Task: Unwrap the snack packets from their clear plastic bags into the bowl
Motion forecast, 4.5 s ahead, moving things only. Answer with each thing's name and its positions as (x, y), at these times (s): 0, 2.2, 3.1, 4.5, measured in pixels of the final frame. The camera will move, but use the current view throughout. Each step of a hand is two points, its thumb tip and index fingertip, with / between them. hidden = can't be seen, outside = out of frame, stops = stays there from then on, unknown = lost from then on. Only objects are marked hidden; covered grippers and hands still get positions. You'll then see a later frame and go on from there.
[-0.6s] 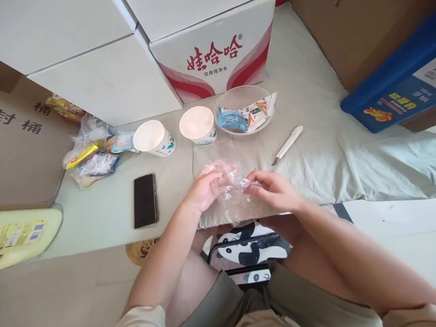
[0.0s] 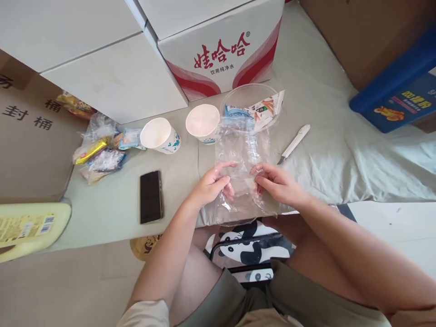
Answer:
empty clear plastic bag: (242, 168) (240, 189) (249, 173) (251, 173)
left hand: (233, 180)/(237, 167) (145, 194)/(187, 204) (242, 177)/(238, 164) (249, 178)/(241, 168)
right hand: (252, 180)/(249, 176) (254, 175)/(251, 178) (257, 169)/(257, 170) (255, 174)/(257, 161)

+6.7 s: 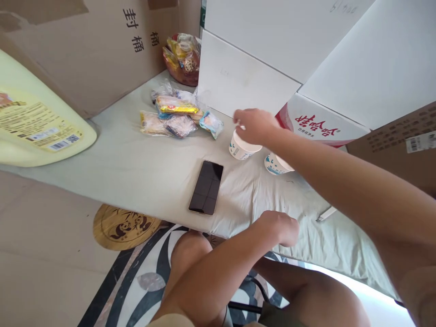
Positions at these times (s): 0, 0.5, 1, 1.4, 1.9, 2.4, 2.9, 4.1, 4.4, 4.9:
blue snack packet in clear plastic wrap: (212, 124) (210, 121) (320, 183) (306, 180) (298, 191) (293, 193) (293, 178) (297, 200) (300, 201) (290, 207)
white-handled utility knife: (327, 213) (327, 213) (327, 213) (327, 213) (328, 208) (312, 210) (308, 211) (331, 218) stops
right hand: (239, 131)/(235, 126) (209, 143)/(209, 133) (318, 196)/(324, 198) (304, 203)/(297, 199) (331, 219)/(323, 206) (322, 214)/(312, 204) (313, 215)/(306, 205) (305, 216)/(297, 213) (306, 215)/(298, 213) (298, 215)/(294, 203)

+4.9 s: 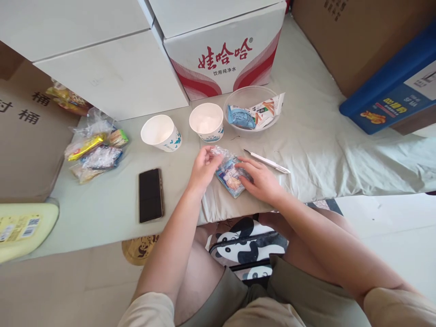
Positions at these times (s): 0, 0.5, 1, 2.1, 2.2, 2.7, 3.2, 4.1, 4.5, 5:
blue snack packet in clear plastic wrap: (230, 174) (226, 172) (231, 171) (237, 165) (239, 163) (237, 168) (237, 169) (236, 171) stops
left hand: (219, 155)/(215, 154) (207, 150)/(205, 152) (221, 158)/(217, 167) (234, 174)/(230, 176) (236, 177)/(232, 175) (239, 174)/(226, 184) (235, 171)/(231, 177) (230, 166)/(226, 174) (228, 162)/(224, 169) (228, 164)/(226, 168)
right hand: (242, 176)/(233, 168) (243, 175)/(235, 171) (250, 171)/(242, 171) (239, 183)/(232, 177) (241, 180)/(233, 174) (249, 169)/(243, 167) (246, 171)/(239, 172) (251, 174)/(241, 177) (246, 174)/(240, 178) (246, 175)/(232, 172)

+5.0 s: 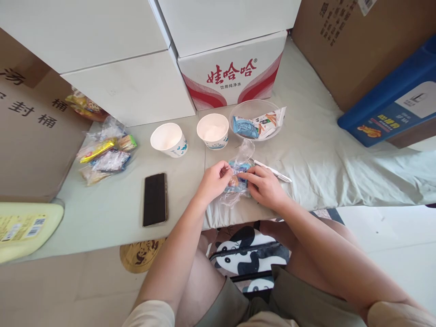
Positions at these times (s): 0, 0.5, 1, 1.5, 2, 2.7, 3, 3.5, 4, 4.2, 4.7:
blue snack packet in clear plastic wrap: (238, 178) (236, 178) (237, 179) (239, 181) (238, 176) (238, 183) (240, 182) (241, 183) (241, 181) (237, 181) (236, 189)
left hand: (233, 170)/(230, 174) (230, 167)/(227, 172) (232, 170)/(230, 174) (235, 175)/(234, 178) (217, 165)/(217, 168) (213, 165)/(215, 170) (214, 169)/(216, 164) (226, 174)/(226, 166) (231, 176)/(227, 171) (224, 166)/(220, 169) (229, 174)/(223, 177)
right hand: (250, 182)/(236, 178) (250, 183)/(241, 183) (251, 182)/(246, 186) (248, 185)/(244, 190) (262, 176)/(258, 179) (257, 174)/(249, 174) (254, 176)/(249, 165) (256, 179)/(252, 166) (258, 177)/(260, 179) (256, 183)/(256, 178) (254, 184)/(252, 181)

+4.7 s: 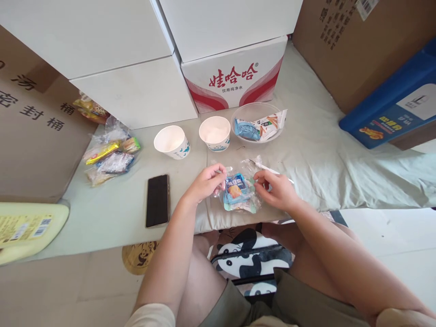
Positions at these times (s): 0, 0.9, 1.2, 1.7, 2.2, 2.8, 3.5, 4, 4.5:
blue snack packet in clear plastic wrap: (238, 191) (231, 185) (231, 186) (228, 185) (235, 188) (237, 181) (235, 193) (239, 195) (248, 193)
left hand: (231, 176)/(225, 178) (220, 162)/(215, 165) (224, 162)/(217, 166) (224, 163)/(219, 169) (228, 176)/(227, 177) (212, 165)/(211, 170) (235, 179)/(237, 169) (245, 182)/(243, 171) (236, 190)/(232, 184)
right hand: (256, 186)/(254, 182) (247, 195)/(241, 184) (246, 196)/(240, 186) (244, 201)/(237, 196) (255, 184)/(245, 180) (262, 175)/(257, 173) (243, 198)/(243, 197) (243, 185)/(236, 169) (252, 175)/(251, 176)

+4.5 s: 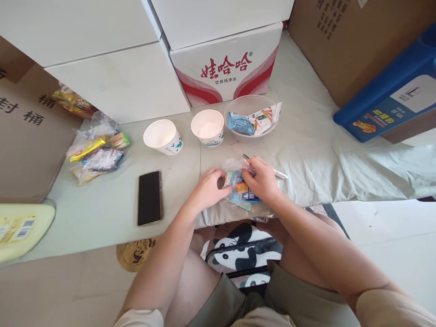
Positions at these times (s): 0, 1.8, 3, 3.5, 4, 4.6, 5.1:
blue snack packet in clear plastic wrap: (242, 189) (234, 166) (234, 170) (232, 171) (233, 172) (234, 170) (237, 167)
left hand: (230, 186)/(226, 181) (224, 163)/(220, 155) (229, 171)/(225, 163) (229, 170)/(225, 164) (230, 172)/(226, 165) (231, 170)/(222, 159) (218, 158)/(220, 154)

